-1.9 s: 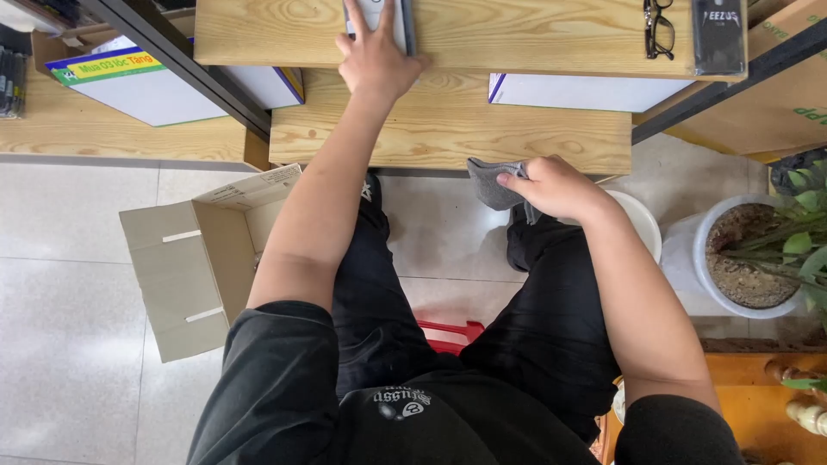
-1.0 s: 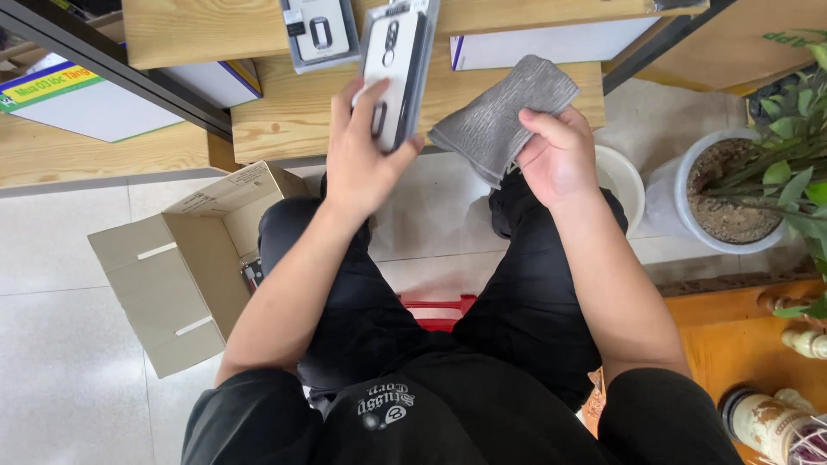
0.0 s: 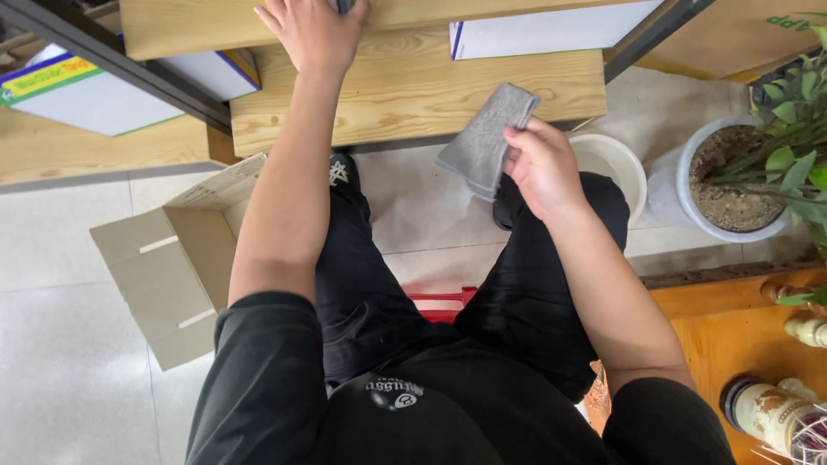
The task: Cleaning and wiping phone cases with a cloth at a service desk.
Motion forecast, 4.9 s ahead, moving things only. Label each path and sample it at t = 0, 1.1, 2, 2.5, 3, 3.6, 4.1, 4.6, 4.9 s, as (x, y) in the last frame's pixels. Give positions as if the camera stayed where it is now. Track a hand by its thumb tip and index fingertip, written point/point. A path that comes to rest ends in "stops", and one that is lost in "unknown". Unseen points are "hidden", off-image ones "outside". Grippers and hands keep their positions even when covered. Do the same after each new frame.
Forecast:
gray cleaning cloth: (487, 139) (430, 76) (440, 60) (435, 56) (409, 89) (420, 119) (400, 38) (413, 28) (414, 39)
white phone case in clear package: (339, 5) (304, 11) stops
left hand: outside (421, 73)/(423, 61) (347, 23)/(328, 36) (339, 16)/(328, 27) (380, 49)/(389, 25) (419, 69)/(403, 73) outside/(269, 38) (308, 7)/(282, 36) (305, 5)/(282, 35)
right hand: (506, 133)/(504, 131) (435, 65)/(434, 52) (530, 33)/(547, 30) (532, 10)/(539, 1) (409, 85)/(427, 86) (434, 127)/(439, 117) (491, 57)/(485, 50) outside outside/(551, 10)

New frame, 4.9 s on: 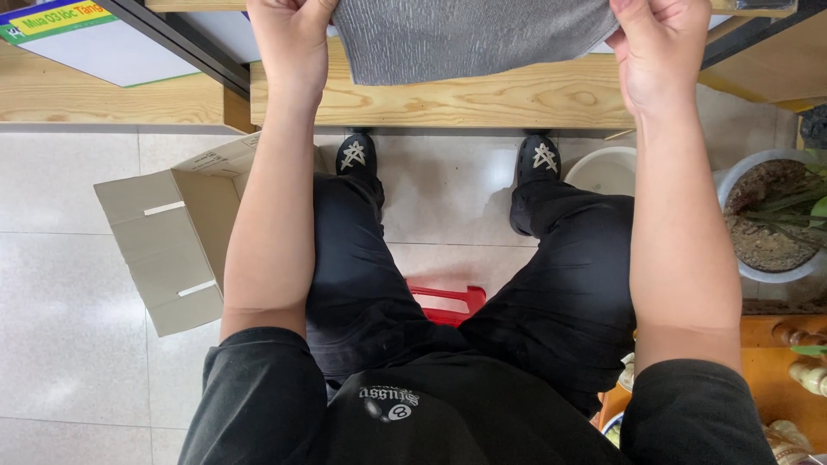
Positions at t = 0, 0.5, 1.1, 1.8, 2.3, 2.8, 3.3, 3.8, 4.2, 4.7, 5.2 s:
gray cleaning cloth: (468, 36) (479, 42) (480, 44) (511, 63) (462, 65) (428, 135) (466, 52) (496, 66) (493, 69) (510, 39) (507, 12)
left hand: outside/(323, 15) outside/(322, 16) (355, 0)/(332, 13) (351, 20)/outside outside/(424, 6) (446, 57)/(426, 57) outside/(380, 9) (407, 62)/(417, 38) (383, 33)/(393, 32) (394, 37)/(350, 27) outside
right hand: outside/(626, 22) (615, 0)/(620, 6) outside/(641, 16) outside (569, 67)/(565, 47) (475, 135)/(485, 126) (626, 23)/outside (573, 69)/(566, 16) (587, 26)/(590, 18) (602, 37)/(622, 13) (645, 21)/(647, 6)

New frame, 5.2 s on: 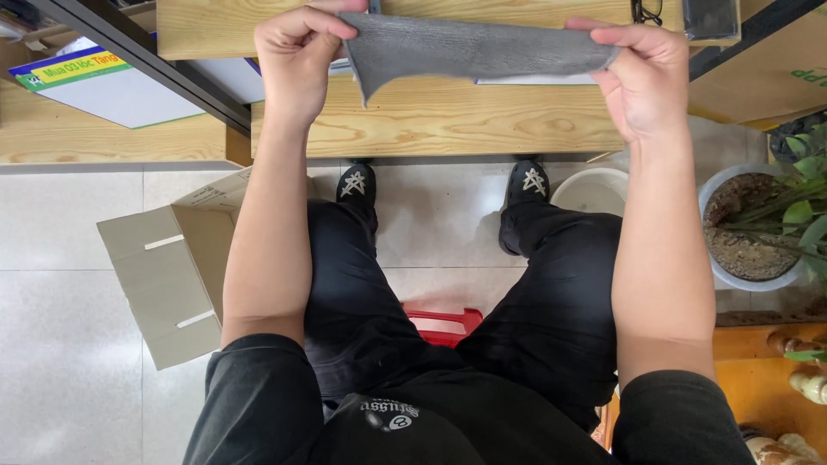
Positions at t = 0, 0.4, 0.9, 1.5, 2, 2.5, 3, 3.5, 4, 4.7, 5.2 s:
gray cleaning cloth: (476, 49) (474, 74) (494, 137) (459, 76) (483, 132) (450, 127) (448, 45) (463, 50) (455, 62) (466, 61) (470, 68)
left hand: (346, 22)/(353, 38) (344, 44)/(357, 44) (497, 127)/(472, 117) (444, 79)/(425, 63) (482, 106)/(484, 58) (466, 83)/(447, 82) (341, 10)/(340, 20) (346, 13)/(349, 22) (366, 28)/(361, 33) (352, 13)/(355, 15) (352, 29)/(350, 31)
right hand: (597, 53)/(596, 40) (613, 61)/(591, 42) (484, 100)/(491, 68) (494, 85)/(502, 85) (483, 96)/(484, 48) (469, 137)/(468, 127) (543, 56)/(550, 53) (572, 42)/(599, 69) (560, 51)/(559, 48) (592, 26)/(590, 28) (602, 33)/(602, 32)

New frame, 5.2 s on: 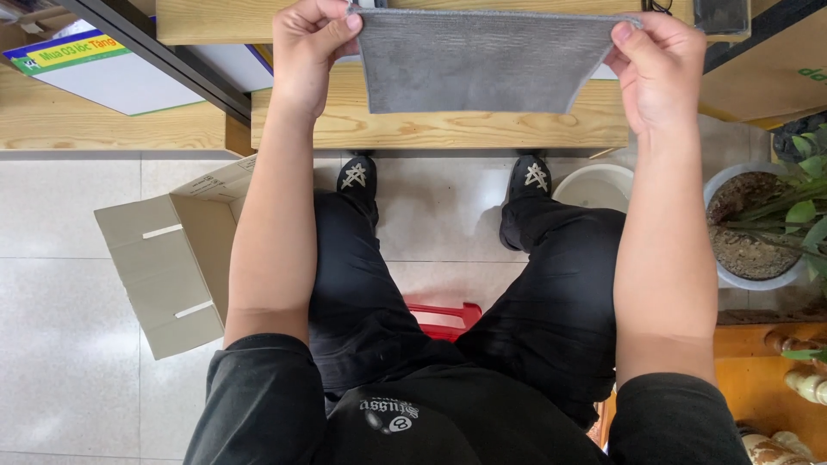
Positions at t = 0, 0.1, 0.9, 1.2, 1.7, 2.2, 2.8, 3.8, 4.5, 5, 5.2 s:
gray cleaning cloth: (478, 61) (476, 60) (477, 102) (475, 100) (476, 96) (477, 103) (459, 98) (449, 87) (476, 130) (443, 81) (460, 78)
left hand: (359, 17)/(356, 20) (363, 12)/(358, 20) (482, 81)/(477, 72) (480, 82)/(475, 71) (488, 87)/(481, 72) (484, 84)/(480, 78) (466, 80)/(462, 73) (410, 63)/(413, 49) (493, 114)/(456, 109) (420, 35)/(402, 46) (417, 29)/(412, 39)
right hand: (613, 27)/(613, 26) (605, 26)/(606, 32) (490, 74)/(486, 64) (485, 82)/(484, 70) (486, 80)/(484, 68) (484, 81)/(486, 75) (484, 96)/(472, 79) (501, 84)/(503, 74) (488, 97)/(491, 54) (490, 99)/(488, 87) (521, 73)/(518, 55)

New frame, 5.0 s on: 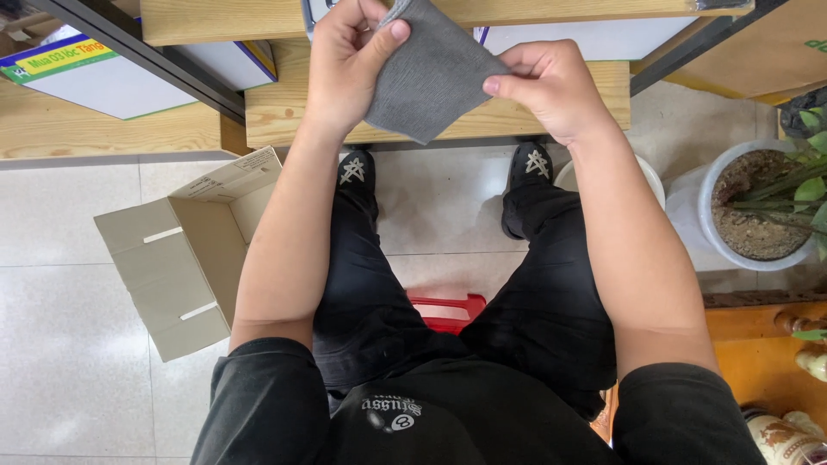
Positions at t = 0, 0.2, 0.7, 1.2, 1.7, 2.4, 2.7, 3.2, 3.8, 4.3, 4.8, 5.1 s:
gray cleaning cloth: (433, 71) (450, 67) (462, 80) (460, 105) (442, 98) (435, 103) (480, 97) (495, 91) (511, 89) (519, 110) (515, 116) (511, 116)
white phone case in clear package: (317, 13) (317, 13) (317, 13) (317, 13) (317, 13) (317, 13) outside outside outside outside outside outside
left hand: (405, 23)/(388, 35) (401, 17)/(397, 28) (428, 25)/(415, 54) (427, 111)/(434, 68) (411, 80)/(388, 79) (348, 2)/(355, 15) (312, 8)/(318, 31) (310, 27)/(314, 42) (412, 60)/(408, 79) (356, 20)/(368, 36) (340, 20)/(351, 40) (341, 21)/(359, 49)
right hand: (483, 87)/(479, 74) (513, 58)/(509, 40) (512, 51)/(520, 7) (471, 116)/(467, 94) (484, 116)/(487, 113) (490, 78)/(441, 82) (529, 71)/(491, 67) (536, 70)/(500, 68) (526, 34)/(540, 24) (529, 62)/(537, 54) (516, 72)/(524, 65) (514, 66)/(518, 59)

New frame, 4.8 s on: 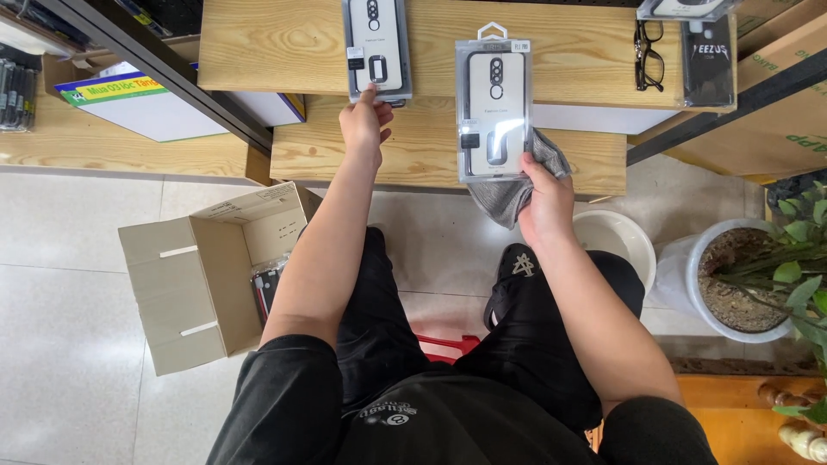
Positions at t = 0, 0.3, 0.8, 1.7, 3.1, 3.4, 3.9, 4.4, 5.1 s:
gray cleaning cloth: (517, 189) (514, 190) (513, 182) (463, 151) (455, 148) (510, 67) (441, 168) (514, 92) (499, 99)
white phone case in clear package: (494, 108) (487, 108) (413, 124) (461, 135) (457, 102) (471, 163) (437, 88) (475, 168) (472, 157)
left hand: (372, 87)/(379, 103) (374, 93)/(386, 113) (384, 112)/(438, 94) (426, 114)/(477, 123) (416, 75)/(478, 85) (458, 137)/(496, 151) (385, 74)/(462, 82) (461, 151)/(499, 170) (455, 123)/(499, 145)
right hand: (520, 153)/(527, 147) (519, 149)/(523, 144) (535, 176)/(541, 177) (429, 206)/(431, 142) (423, 200)/(416, 146) (506, 84)/(509, 30) (417, 226)/(405, 167) (496, 125)/(512, 56) (469, 143)/(485, 77)

